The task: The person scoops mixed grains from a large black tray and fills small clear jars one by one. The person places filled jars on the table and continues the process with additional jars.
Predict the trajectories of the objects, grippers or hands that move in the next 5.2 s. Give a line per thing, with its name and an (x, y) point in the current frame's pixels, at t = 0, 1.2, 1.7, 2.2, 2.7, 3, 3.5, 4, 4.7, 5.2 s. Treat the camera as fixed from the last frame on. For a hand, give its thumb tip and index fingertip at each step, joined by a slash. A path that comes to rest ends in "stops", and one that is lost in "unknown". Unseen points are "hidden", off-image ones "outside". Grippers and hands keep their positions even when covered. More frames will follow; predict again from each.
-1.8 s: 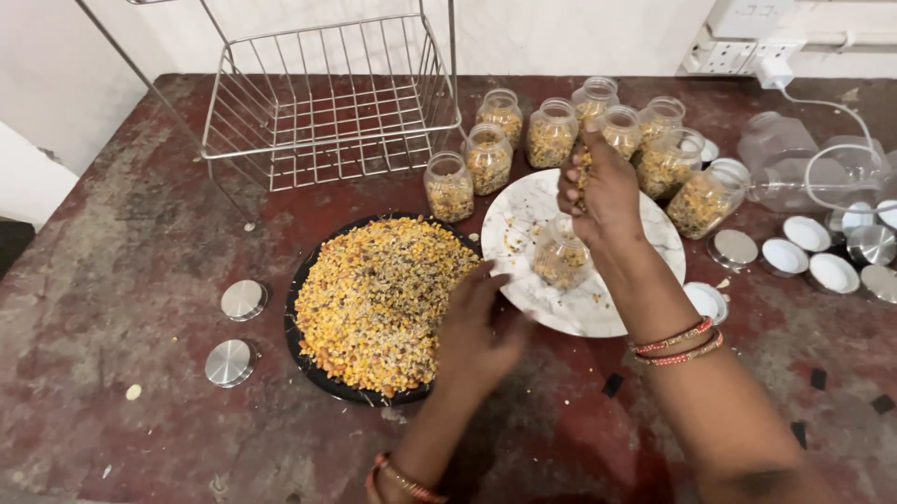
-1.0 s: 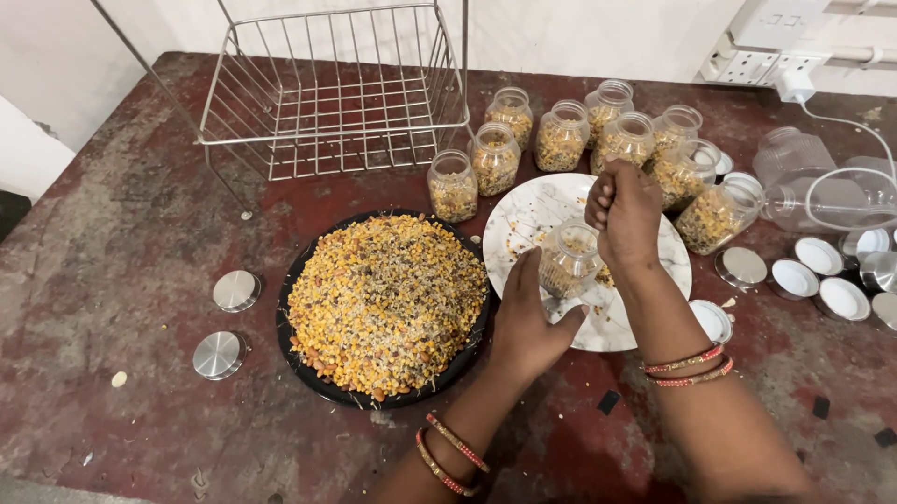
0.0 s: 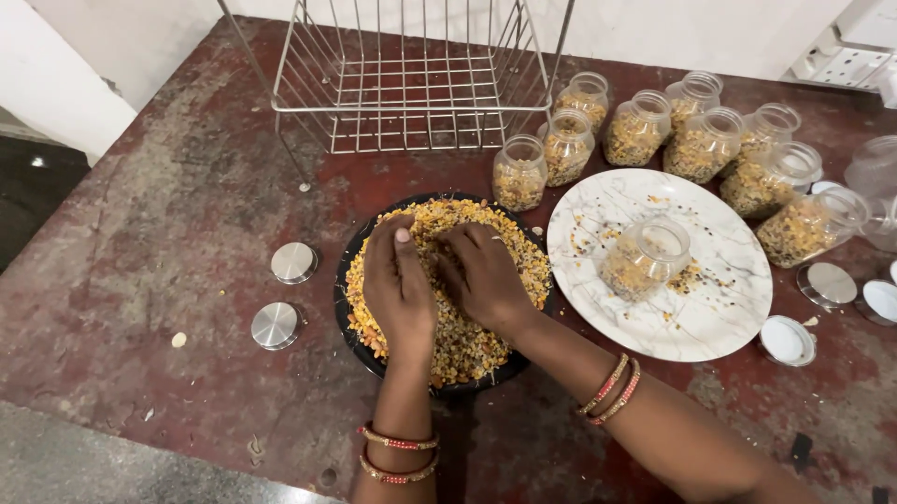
left hand: (398, 232)/(407, 218) (653, 304)/(624, 237) (654, 302)/(618, 234) (566, 242)/(559, 212) (444, 222)/(445, 207) (448, 222)/(449, 209) (455, 224)/(456, 212) (518, 240)/(517, 228) (660, 298)/(610, 231) (594, 238)/(588, 207)
right hand: (440, 260)/(443, 237) (722, 134)/(699, 181) (706, 153)/(696, 190) (625, 176)/(622, 207) (470, 247)/(464, 230) (461, 254)/(465, 252) (513, 179)/(510, 221) (738, 134)/(715, 179) (709, 153)/(694, 195) (671, 154)/(665, 209)

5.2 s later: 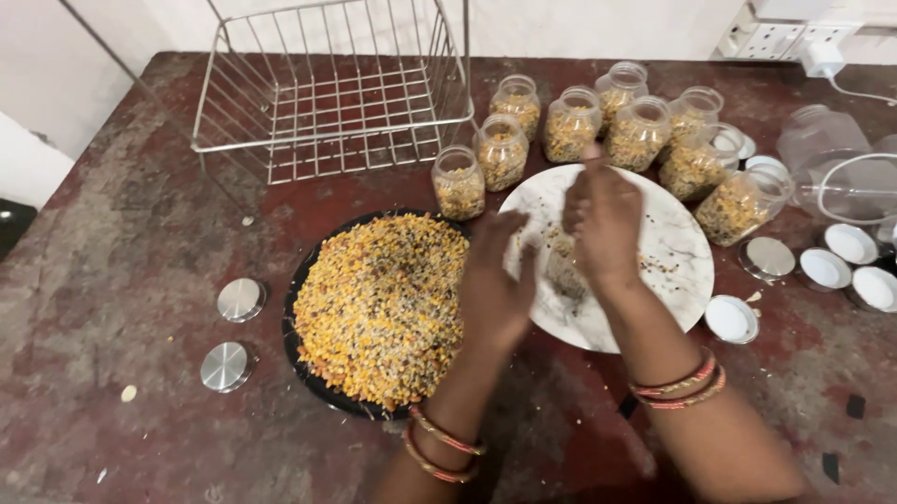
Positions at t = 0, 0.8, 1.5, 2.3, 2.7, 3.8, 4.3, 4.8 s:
small clear jar: (563, 263) (563, 263) (563, 263) (600, 245) (598, 244) (590, 251) stops
left hand: (532, 247)/(524, 217) (365, 236)/(371, 236) (410, 235)/(417, 220) (622, 273)/(579, 208) (619, 275)/(579, 207) (389, 226)/(382, 216) (354, 235)/(355, 228) (432, 240)/(433, 228)
right hand: (596, 155)/(599, 210) (392, 295)/(394, 272) (477, 194)/(477, 220) (638, 141)/(627, 186) (634, 147)/(630, 190) (435, 226)/(438, 251) (380, 300)/(385, 280) (537, 178)/(545, 211)

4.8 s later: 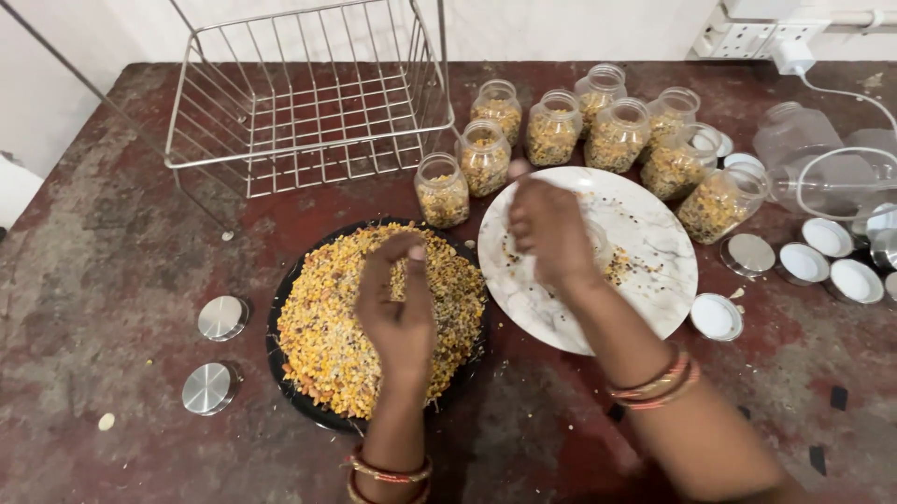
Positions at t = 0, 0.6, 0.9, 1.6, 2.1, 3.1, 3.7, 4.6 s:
small clear jar: (594, 252) (582, 257) (580, 253) (721, 267) (774, 245) (771, 236) (750, 199) (723, 188)
jar lid with white lining: (716, 316) (716, 316) (716, 316) (716, 316) (716, 316) (716, 316) (716, 316) (807, 323)
jar lid with white lining: (722, 143) (722, 143) (722, 143) (722, 143) (722, 143) (713, 117) (868, 243) (880, 358)
jar lid with white lining: (744, 167) (744, 167) (744, 167) (744, 167) (744, 167) (744, 167) (857, 203) (805, 280)
left hand: (416, 253)/(417, 239) (600, 291)/(549, 221) (600, 282)/(546, 221) (728, 294)/(686, 224) (788, 266)/(754, 207) (782, 268)/(764, 198) (756, 225)/(737, 168) (805, 349)/(822, 291)
right hand: (520, 183)/(530, 216) (611, 158)/(608, 200) (604, 165)/(594, 206) (765, 217)/(727, 215) (784, 249)/(786, 219) (711, 139)/(707, 137) (873, 236)/(860, 216) (884, 270)/(887, 257)

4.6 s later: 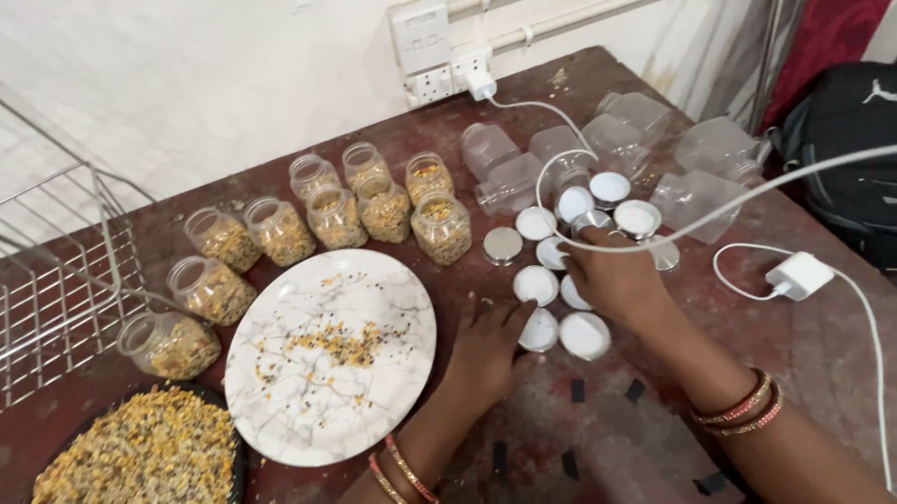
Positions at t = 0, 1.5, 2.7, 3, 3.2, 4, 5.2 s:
small clear jar: hidden (313, 424) (254, 442) (254, 442) (254, 442) hidden (317, 380)
left hand: (542, 358)/(532, 300) (340, 460)/(263, 404) outside outside outside outside (329, 408)/(273, 360)
right hand: (566, 262)/(568, 247) (345, 467)/(313, 367) outside/(123, 450) outside outside (177, 327)/(199, 365) (278, 291)/(302, 329)

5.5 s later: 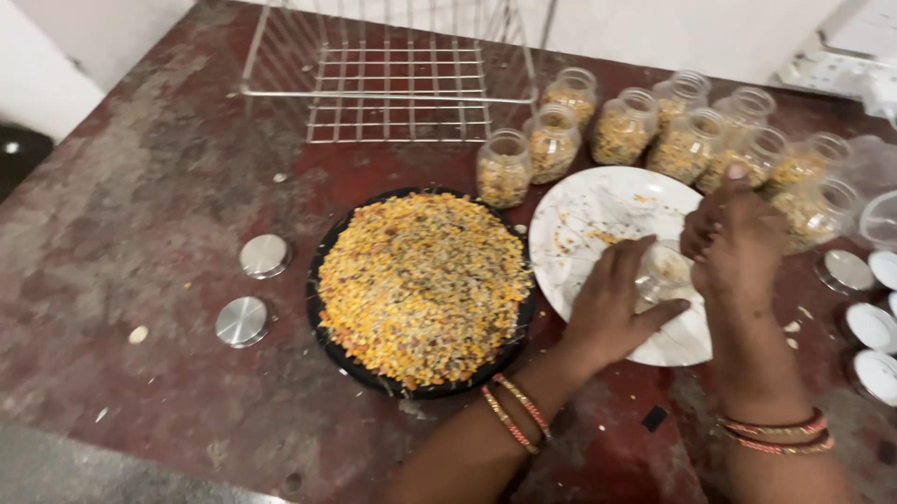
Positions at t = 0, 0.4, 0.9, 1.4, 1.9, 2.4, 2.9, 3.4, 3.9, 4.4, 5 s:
small clear jar: (662, 277) (669, 272) (671, 272) (667, 274) (652, 284) (662, 270) (661, 270) (662, 271) (642, 270) (603, 299) (676, 329)
white marble-patterned plate: (638, 265) (638, 265) (638, 265) (638, 265) (638, 265) (638, 265) (638, 265) (638, 265) (643, 259) (637, 256) (693, 334)
left hand: (685, 306)/(650, 238) (689, 308)/(647, 238) (689, 308)/(650, 239) (687, 309)/(648, 242) (677, 304)/(642, 240) (689, 301)/(652, 230) (687, 300)/(652, 229) (687, 300)/(648, 231) (677, 302)/(626, 228) (650, 348)/(578, 254) (529, 307)/(498, 247)
right hand: (740, 165)/(725, 223) (440, 238)/(457, 253) (397, 272)/(418, 263) (422, 214)/(448, 255) (695, 134)/(684, 184) (763, 170)/(737, 217) (726, 190)/(717, 229) (760, 200)/(737, 215) (739, 271)/(759, 250) (736, 302)/(721, 302) (816, 402)/(793, 391)

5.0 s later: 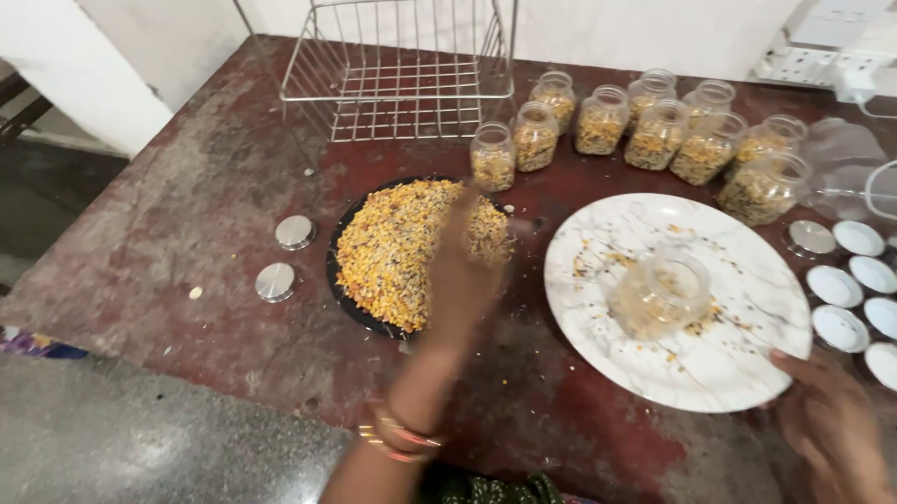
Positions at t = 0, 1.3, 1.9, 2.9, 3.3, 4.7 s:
small clear jar: (659, 295) (800, 261) (834, 284) (441, 311) (465, 294) (467, 270)
white marble-patterned plate: (677, 301) (800, 266) (814, 263) (431, 298) (459, 281) (460, 264)
black tray of mixed grains: (421, 256) (539, 279) (641, 270) (658, 259) stops
left hand: (498, 247)/(471, 196) (445, 289)/(447, 274) (553, 287)/(539, 272) (329, 298)/(341, 292) (368, 274)/(374, 264) (491, 299)/(446, 225)
right hand: (781, 353)/(764, 346) outside/(883, 340) outside/(891, 371) (521, 333)/(510, 329) (541, 334)/(529, 334) (641, 185)/(655, 211)

